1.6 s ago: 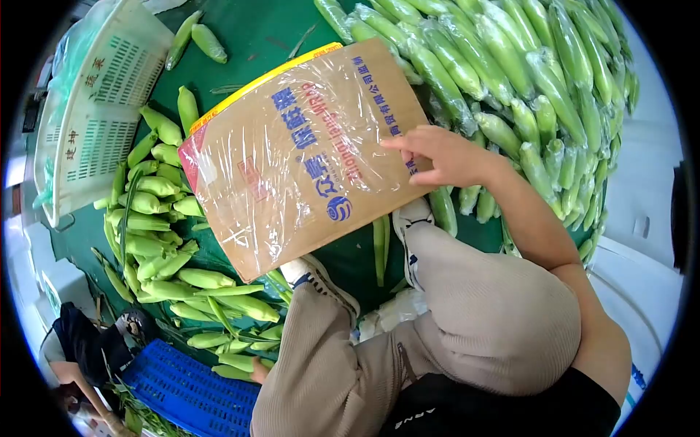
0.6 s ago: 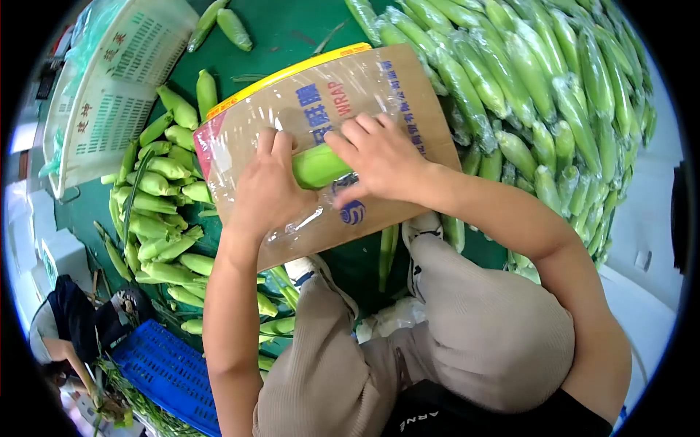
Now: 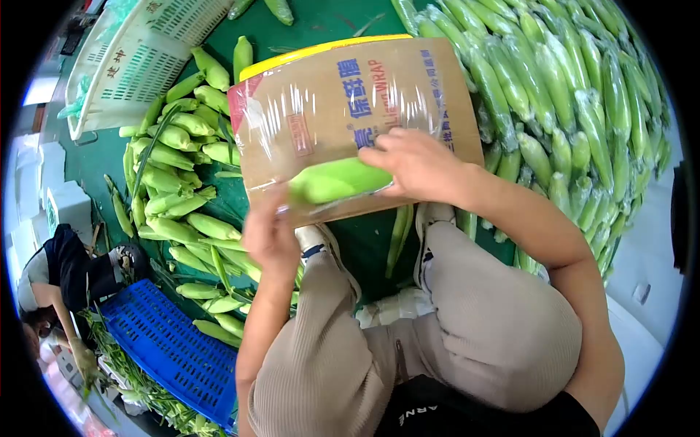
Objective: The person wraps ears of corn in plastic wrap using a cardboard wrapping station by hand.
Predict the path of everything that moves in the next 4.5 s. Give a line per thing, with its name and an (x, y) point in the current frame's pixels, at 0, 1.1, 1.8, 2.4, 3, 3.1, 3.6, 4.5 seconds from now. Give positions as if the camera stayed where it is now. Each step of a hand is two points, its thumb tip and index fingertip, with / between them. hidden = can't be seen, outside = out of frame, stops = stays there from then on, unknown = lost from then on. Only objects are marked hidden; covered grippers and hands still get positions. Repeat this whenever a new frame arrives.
ear of corn in green husk: (339, 180) (405, 188) (359, 233) hidden hidden hidden hidden hidden
ear of corn in green husk: hidden hidden hidden (221, 319) (220, 307) (212, 303) (340, 155) (345, 117)
clear plastic wrap film: (334, 120) (313, 107) (337, 119) (337, 119) (337, 119) (337, 119) (343, 109) (321, 100)
left hand: (289, 203)/(289, 187) (373, 236)/(378, 186) (269, 212)/(265, 168) (213, 293)/(211, 303) (210, 297)/(220, 298) (208, 304)/(214, 295) (313, 187)/(302, 136) (270, 172)/(269, 164)
right hand: (384, 189)/(370, 154) (345, 157)/(318, 134) (380, 285)/(352, 231) (614, 73)/(607, 63) (495, 117)/(491, 103) (482, 126)/(479, 109) (444, 156)/(431, 133) (381, 139)/(371, 97)

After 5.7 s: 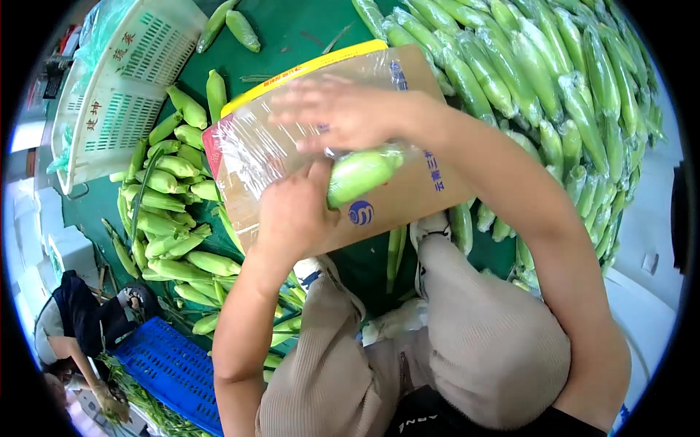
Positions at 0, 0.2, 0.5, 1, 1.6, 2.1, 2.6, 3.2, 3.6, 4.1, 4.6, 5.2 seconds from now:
ear of corn in green husk: (350, 180) (368, 230) (383, 309) (346, 259) hidden hidden hidden hidden hidden hidden hidden hidden
ear of corn in green husk: (229, 227) (229, 227) (230, 231) (231, 235) (232, 240) (348, 155) (302, 160) (321, 203) (296, 119) (365, 178) (378, 294) (392, 271)
clear plastic wrap film: (301, 131) (300, 145) (311, 144) (311, 144) (311, 144) (310, 125) (301, 125) (312, 135) (318, 98) (304, 133) (310, 142) (310, 142)
left hand: (331, 202)/(324, 166) (347, 265)/(346, 232) (359, 338)/(379, 300) (309, 227)/(304, 189) (242, 250)/(243, 249) (328, 180)/(329, 136) (305, 191)/(259, 154) (334, 233)/(328, 206) (274, 94)/(253, 69) (331, 199)/(332, 167) (358, 331)/(365, 288) (255, 250)/(254, 201)
right hand: (310, 162)/(285, 128) (316, 187)/(282, 156) (365, 271)/(327, 227) (371, 272)/(345, 228) (485, 104)/(470, 76) (420, 153)/(415, 144) (347, 164)/(323, 127) (361, 213)/(342, 173) (334, 137)/(325, 91) (317, 154)/(296, 126) (382, 295)/(342, 247) (369, 295)/(336, 248)

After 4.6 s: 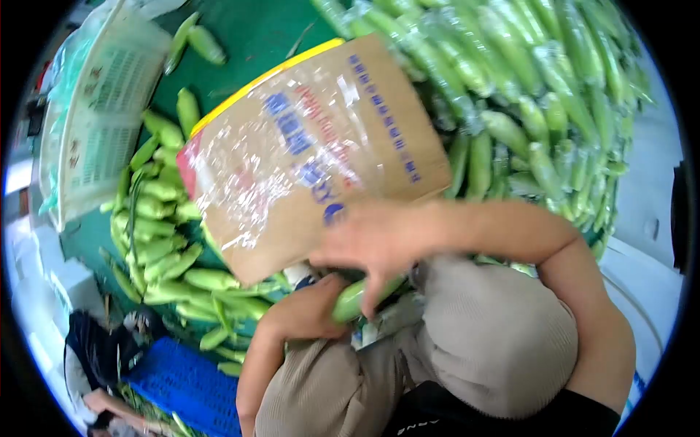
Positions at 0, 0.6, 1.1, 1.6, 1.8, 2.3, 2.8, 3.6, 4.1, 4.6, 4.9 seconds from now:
ear of corn in green husk: (359, 298) (287, 265) hidden hidden hidden hidden hidden hidden hidden hidden hidden
ear of corn in green husk: hidden hidden (224, 242) (269, 173) (302, 159) (258, 130) (302, 215) (288, 157) (380, 309) (413, 219) (444, 93)
clear plastic wrap film: (284, 153) (284, 153) (284, 153) (285, 126) (280, 126) (263, 147) (278, 144) (251, 132) (279, 148) stops
left hand: (347, 335)/(351, 291) (216, 278)/(216, 227) (237, 253)/(217, 259) (244, 218)/(220, 183) (282, 187)/(269, 146) (257, 210)/(222, 195) (270, 248)/(254, 232) (266, 182)/(252, 145) (355, 337)/(362, 306) unknown
right hand: (364, 299)/(319, 254) (344, 303)/(309, 258) (600, 28)/(586, 12) (380, 165)/(368, 156) (382, 147)/(376, 138) (304, 147)/(284, 104) (342, 213)/(306, 184) (255, 153)/(253, 135) (283, 206)/(248, 187) unknown

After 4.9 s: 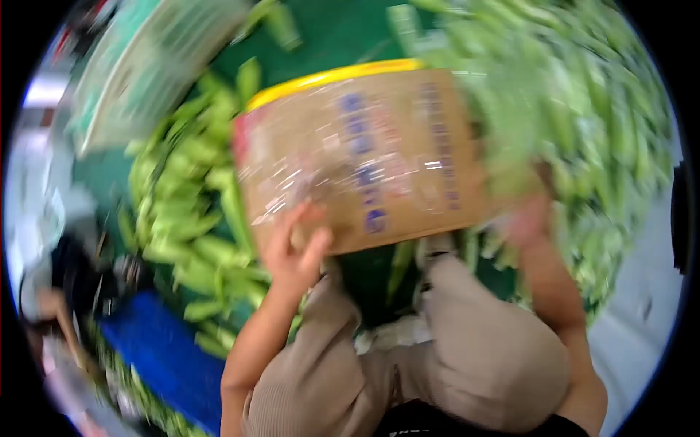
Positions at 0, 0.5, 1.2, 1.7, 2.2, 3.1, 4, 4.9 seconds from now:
ear of corn in green husk: (234, 213) (207, 220) (375, 156) (365, 154) (344, 158) (322, 130) (384, 329) (643, 97)
clear plastic wrap film: (339, 147) (339, 146) (342, 136) (341, 127) (328, 133) (343, 105) (332, 148) (332, 148)
left hand: (302, 225)/(292, 202) (236, 230)/(223, 223) (341, 185)/(351, 139) (337, 178)/(342, 127) (274, 196)/(270, 182) (293, 104)/(288, 74) (367, 347)/(389, 317) (248, 226)/(227, 224)
right hand: (511, 160)/(490, 133) (461, 196)/(445, 158) (424, 195)/(421, 181) (384, 161)/(376, 129) (392, 177)/(384, 136) (354, 152)/(345, 101) (363, 264)/(329, 214) (605, 84)/(594, 63)

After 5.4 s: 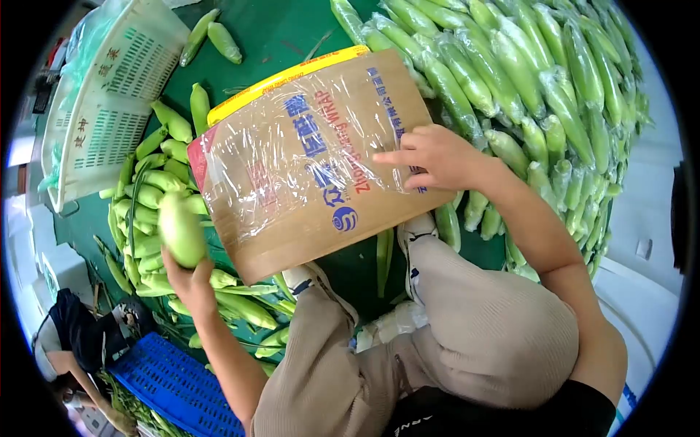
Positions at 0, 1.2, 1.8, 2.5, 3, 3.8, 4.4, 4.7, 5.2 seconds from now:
ear of corn in green husk: (182, 229) (302, 165) (262, 105) (361, 244) (375, 295) hidden hidden hidden hidden
ear of corn in green husk: hidden hidden hidden hidden hidden (206, 275) (303, 149) (324, 148) (285, 143)
clear plastic wrap film: (297, 147) (285, 137) (304, 83) (291, 147) (294, 149) (294, 149) (302, 134) (292, 124) (280, 126)
left hand: (208, 251)/(190, 229) (230, 222)/(225, 210) (246, 89)/(232, 68) (344, 279)/(335, 253) (309, 313)/(321, 273) (213, 266)/(201, 286) (269, 196)/(257, 152) (298, 179)/(296, 136) (235, 218)/(230, 208)
right hand: (411, 180)/(381, 157) (355, 172)/(331, 137) (298, 122)/(282, 82) (297, 185)/(267, 157) (384, 319)/(356, 284) (587, 46)/(575, 34) (397, 168)/(382, 155) (378, 135)/(375, 121) (325, 163)/(318, 117)

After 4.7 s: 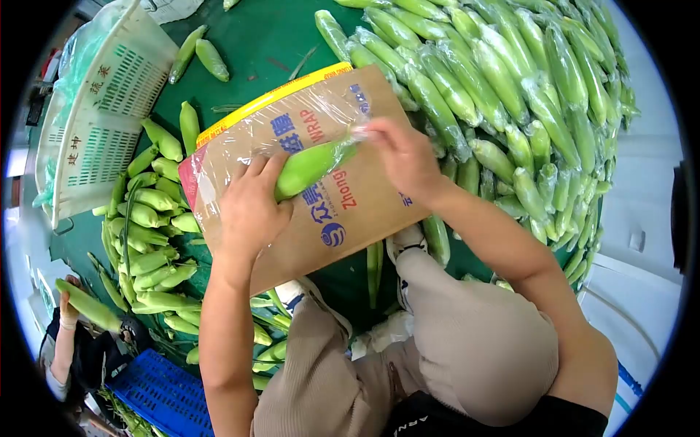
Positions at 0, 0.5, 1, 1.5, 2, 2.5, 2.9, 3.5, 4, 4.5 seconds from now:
ear of corn in green husk: (310, 167) (273, 164) (295, 175) (320, 175) (372, 328) (288, 294) (543, 48) hidden hidden hidden
ear of corn in green husk: hidden hidden hidden hidden hidden hidden (168, 264) (309, 169) (272, 172) (303, 222)
clear plastic wrap film: (279, 142) (268, 144) (274, 134) (272, 141) (283, 168) (283, 168) (283, 168) (284, 147) (270, 144) (289, 162)
left hand: (286, 198)/(283, 157) (227, 237)/(221, 227) (272, 169)/(244, 148) (291, 198)/(286, 163) (345, 356)/(353, 322) (235, 284)/(226, 247) (185, 259)/(168, 271) (291, 200)/(288, 158) (277, 209)/(242, 165) (263, 246)/(260, 240)
right hand: (362, 152)/(359, 139) (312, 181)/(303, 137) (312, 198)/(295, 147) (287, 163)/(281, 143) (338, 276)/(303, 237) (332, 323)/(303, 270) (533, 77)/(517, 67) (383, 190)/(365, 178) (308, 175)/(286, 145) (348, 228)/(319, 195)

